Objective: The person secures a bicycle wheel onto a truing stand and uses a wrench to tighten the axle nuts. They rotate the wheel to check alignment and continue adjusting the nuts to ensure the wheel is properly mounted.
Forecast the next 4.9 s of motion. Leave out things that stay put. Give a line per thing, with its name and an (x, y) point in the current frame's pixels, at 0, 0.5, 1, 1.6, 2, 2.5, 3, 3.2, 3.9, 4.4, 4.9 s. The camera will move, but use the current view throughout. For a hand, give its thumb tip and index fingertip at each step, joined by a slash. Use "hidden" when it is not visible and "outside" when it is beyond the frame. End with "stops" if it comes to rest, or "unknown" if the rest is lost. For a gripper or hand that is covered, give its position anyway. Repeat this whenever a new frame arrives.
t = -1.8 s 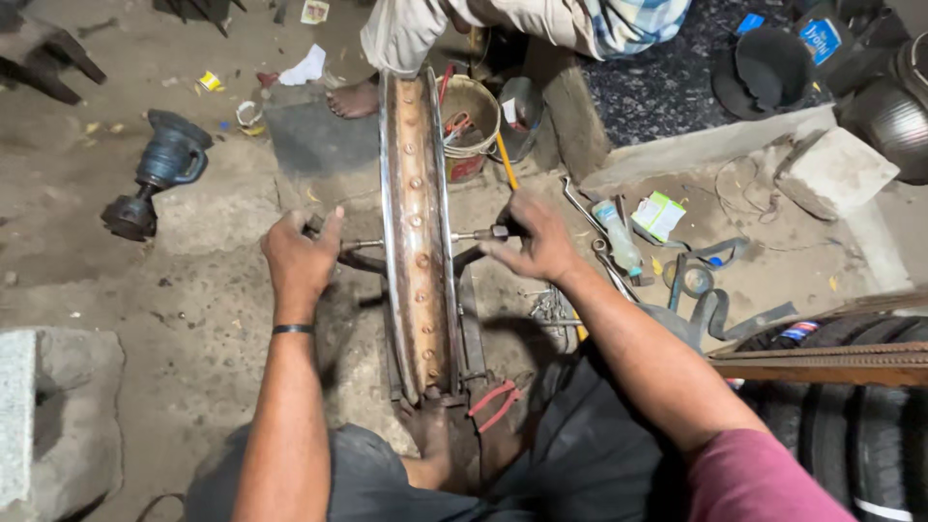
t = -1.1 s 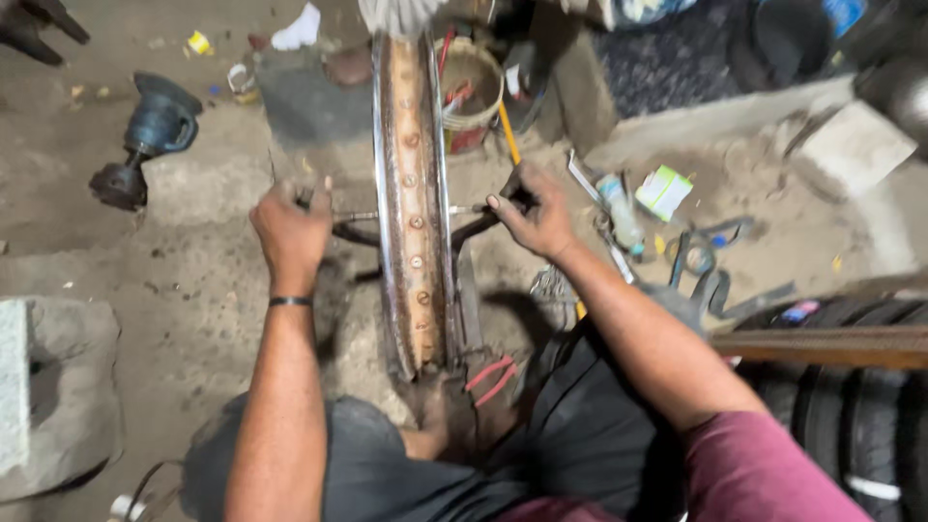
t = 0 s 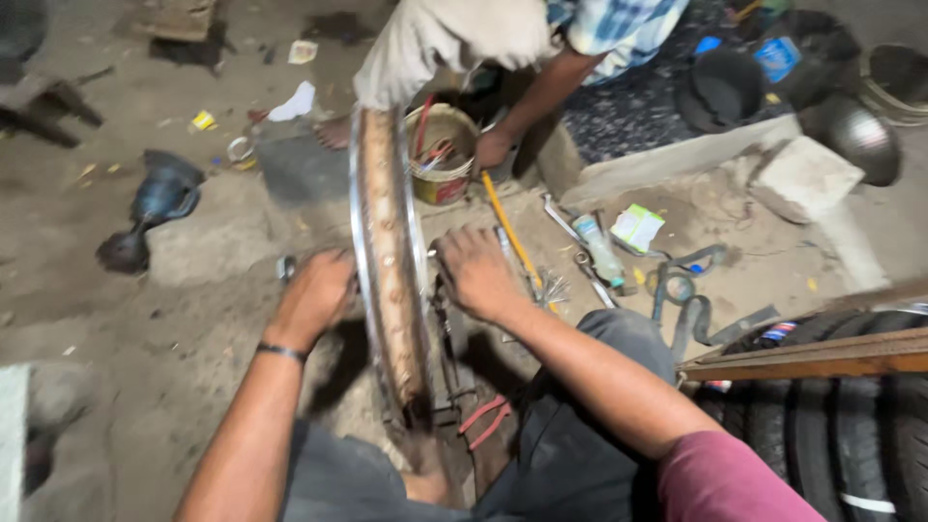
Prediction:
spoked wheel with rusty rim: (392, 261) (392, 261) (395, 266) (401, 246) (392, 250) (388, 245) (386, 243) (384, 268) (392, 259) stops
left hand: (353, 277)/(355, 270) (353, 267)/(354, 263) (361, 258)/(364, 249) (372, 257)/(366, 251) (331, 254)/(323, 238) (422, 287)/(325, 235) (418, 274)/(320, 217) (355, 233)/(322, 207) (356, 274)/(354, 258) (303, 213)/(291, 229) (360, 267)/(361, 254)
right hand: (438, 267)/(440, 243) (428, 249)/(437, 242) (361, 132)/(367, 122) (387, 181)/(387, 171) (501, 338)/(490, 300) (479, 348)/(471, 328) (476, 341)/(471, 327) (474, 313)/(477, 296) (427, 256)/(432, 249) (478, 228)/(486, 225) (440, 272)/(440, 237)

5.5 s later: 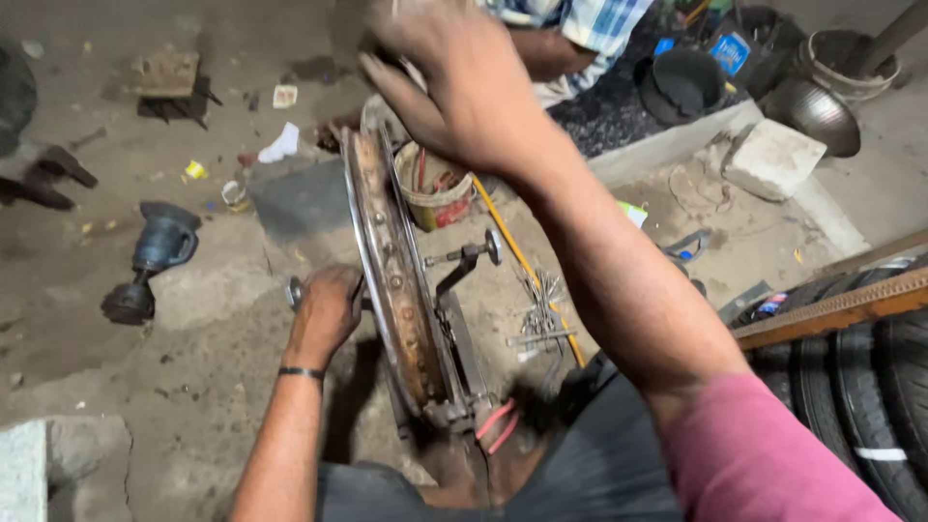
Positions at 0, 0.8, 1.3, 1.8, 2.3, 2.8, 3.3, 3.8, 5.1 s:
spoked wheel with rusty rim: (397, 268) (397, 268) (393, 276) (396, 314) (397, 345) stops
left hand: (355, 286)/(359, 278) (337, 277)/(330, 270) (406, 250)/(312, 215) unknown
right hand: (384, 118)/(390, 91) (498, 372)/(493, 338) (483, 371)/(480, 354) (477, 378)/(473, 359) (456, 390)/(460, 378) (470, 373)/(465, 365) (478, 364)/(476, 339) (439, 331)/(441, 329) (444, 331)/(440, 322)

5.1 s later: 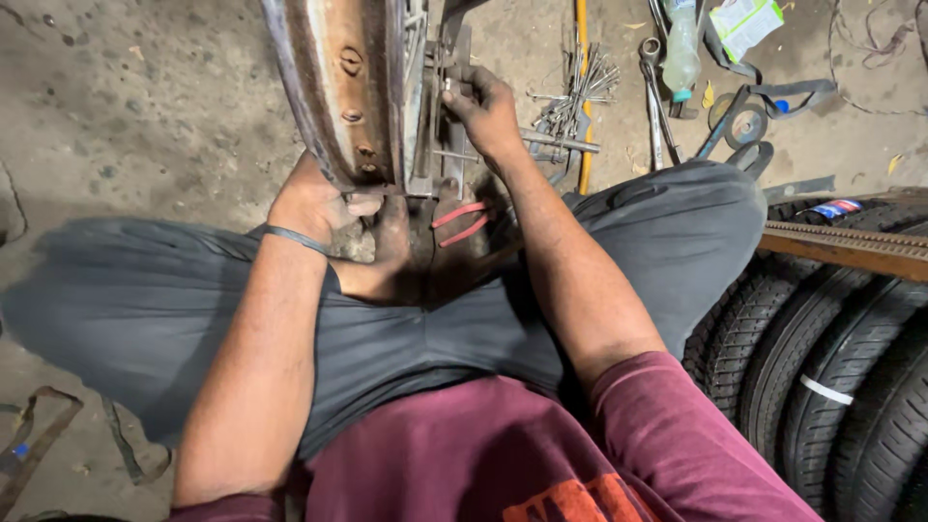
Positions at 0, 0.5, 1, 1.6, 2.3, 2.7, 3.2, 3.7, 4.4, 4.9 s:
spoked wheel with rusty rim: (348, 84) (348, 84) (348, 84) (348, 84) (348, 84) (348, 84) outside (408, 46) (376, 53) (362, 54)
metal truing stand: (435, 109) (439, 114) (441, 113) (438, 113) (448, 108) (464, 123) (464, 144) (472, 172) (470, 151) (470, 151)
red-handled pliers: (461, 222) (461, 222) (461, 222) (461, 222) (461, 222) (460, 224) (512, 177) (536, 127) (533, 123) (571, 176)
left hand: (376, 116)/(393, 134) (375, 121)/(392, 127) (370, 123)/(391, 125) (337, 113)/(372, 108) (331, 116)/(357, 121) (315, 135)/(245, 88) (359, 103)/(203, 16) (417, 104)/outside (378, 118)/(226, 25) (542, 150)/(572, 103)
right hand: (437, 82)/(435, 66) (444, 71)/(441, 93) (446, 75)/(447, 91) (447, 82)/(455, 99) (457, 124)/(477, 133) (447, 199)/(433, 223) (493, 136)/(489, 156) (551, 163)/(547, 131) (549, 151)/(546, 115) (532, 145)/(523, 157)

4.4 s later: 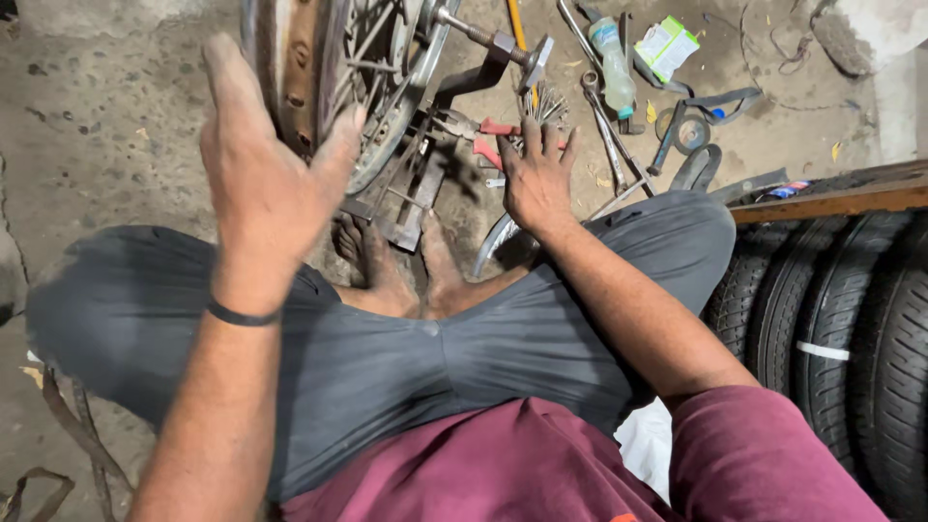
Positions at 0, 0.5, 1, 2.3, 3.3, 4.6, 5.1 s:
spoked wheel with rusty rim: (341, 80) outside stops
metal truing stand: (428, 162) (428, 162) (428, 162) (423, 162) (423, 163) (425, 142) (425, 142)
red-handled pliers: (490, 138) (532, 176) (507, 147) (487, 155) (477, 140) (493, 227) (493, 227)
left hand: (341, 115)/(208, 33) (502, 160)/(521, 115) (493, 156)/(475, 111) (471, 111)/(480, 118) (510, 142)/(507, 154) (214, 142)/(104, 91) (364, 121)/(267, 61)
right hand: (513, 169)/(505, 138) (495, 163)/(490, 176) (495, 182)/(501, 171) (497, 185)/(493, 154) (489, 182)/(485, 161) outside (495, 207)/(527, 168)

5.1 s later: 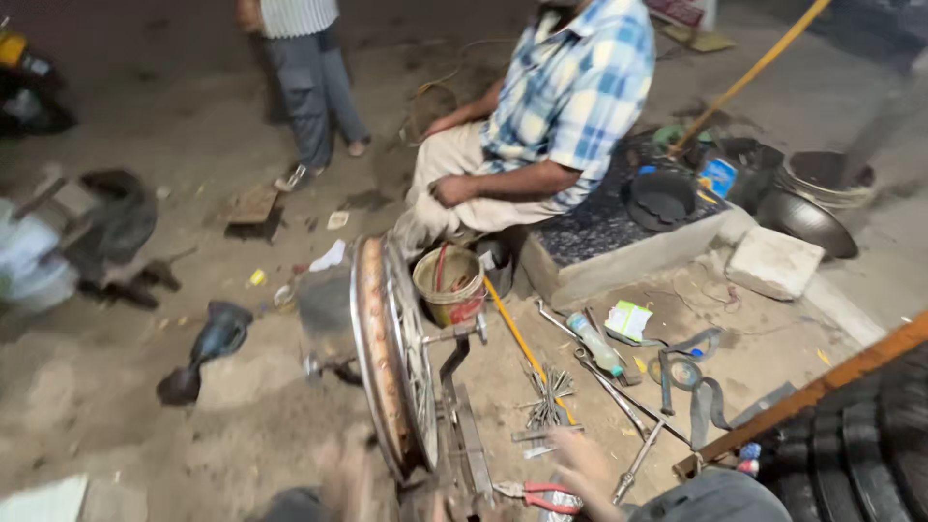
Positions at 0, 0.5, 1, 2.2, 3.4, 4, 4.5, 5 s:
spoked wheel with rusty rim: (394, 355) (392, 352) (396, 333) stops
left hand: (415, 422)/(362, 401) (361, 257)/(353, 273) outside/(280, 509) (351, 498)/(339, 484) (273, 508)/(251, 491) (284, 511)/(263, 495) (266, 519)/(250, 508) (322, 498)/(311, 483)
right hand: (508, 464)/(519, 430) (480, 477)/(487, 451) (500, 435)/(505, 438) (475, 456)/(475, 441) (464, 456)/(469, 443) (465, 456)/(471, 444) (463, 459)/(467, 441) (460, 463)/(461, 440)

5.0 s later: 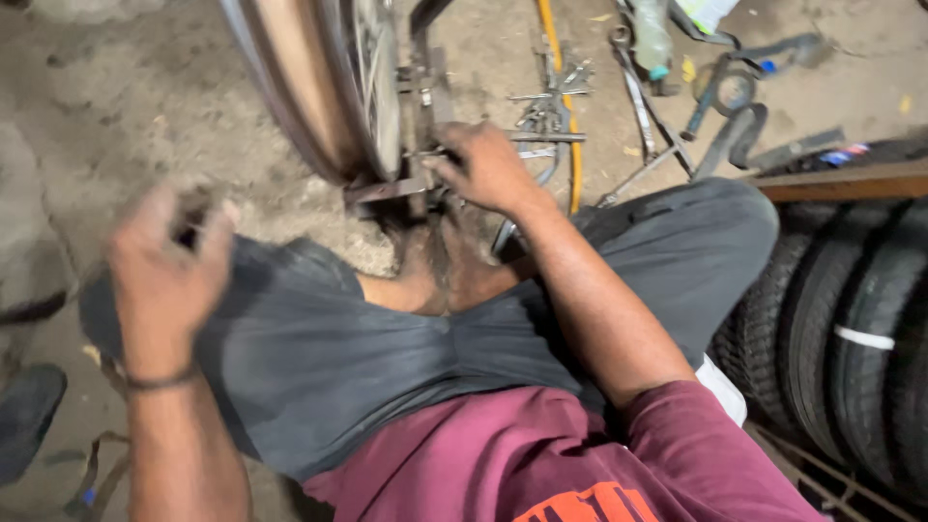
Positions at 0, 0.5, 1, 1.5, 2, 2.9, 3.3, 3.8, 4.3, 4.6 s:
spoked wheel with rusty rim: (322, 84) (310, 82) (311, 80) (313, 68) (305, 66) (304, 77) (307, 83) (290, 80) (267, 86) (249, 82)
left hand: (233, 202)/(211, 181) (342, 182)/(325, 177) (359, 184)/(350, 174) (236, 101)/(157, 15) (312, 126)/(245, 101) (355, 191)/(333, 190) (359, 180)/(353, 169) (353, 185)/(344, 170) (357, 196)/(348, 168) (349, 196)/(335, 170)
right hand: (431, 164)/(435, 134) (428, 168)/(430, 136) (428, 164)/(432, 138) (426, 166)/(428, 139) (427, 166)/(430, 137) (426, 166)/(430, 141) (427, 164)/(432, 140) (424, 168)/(428, 140) (521, 94)/(525, 87) (533, 141)/(539, 140)

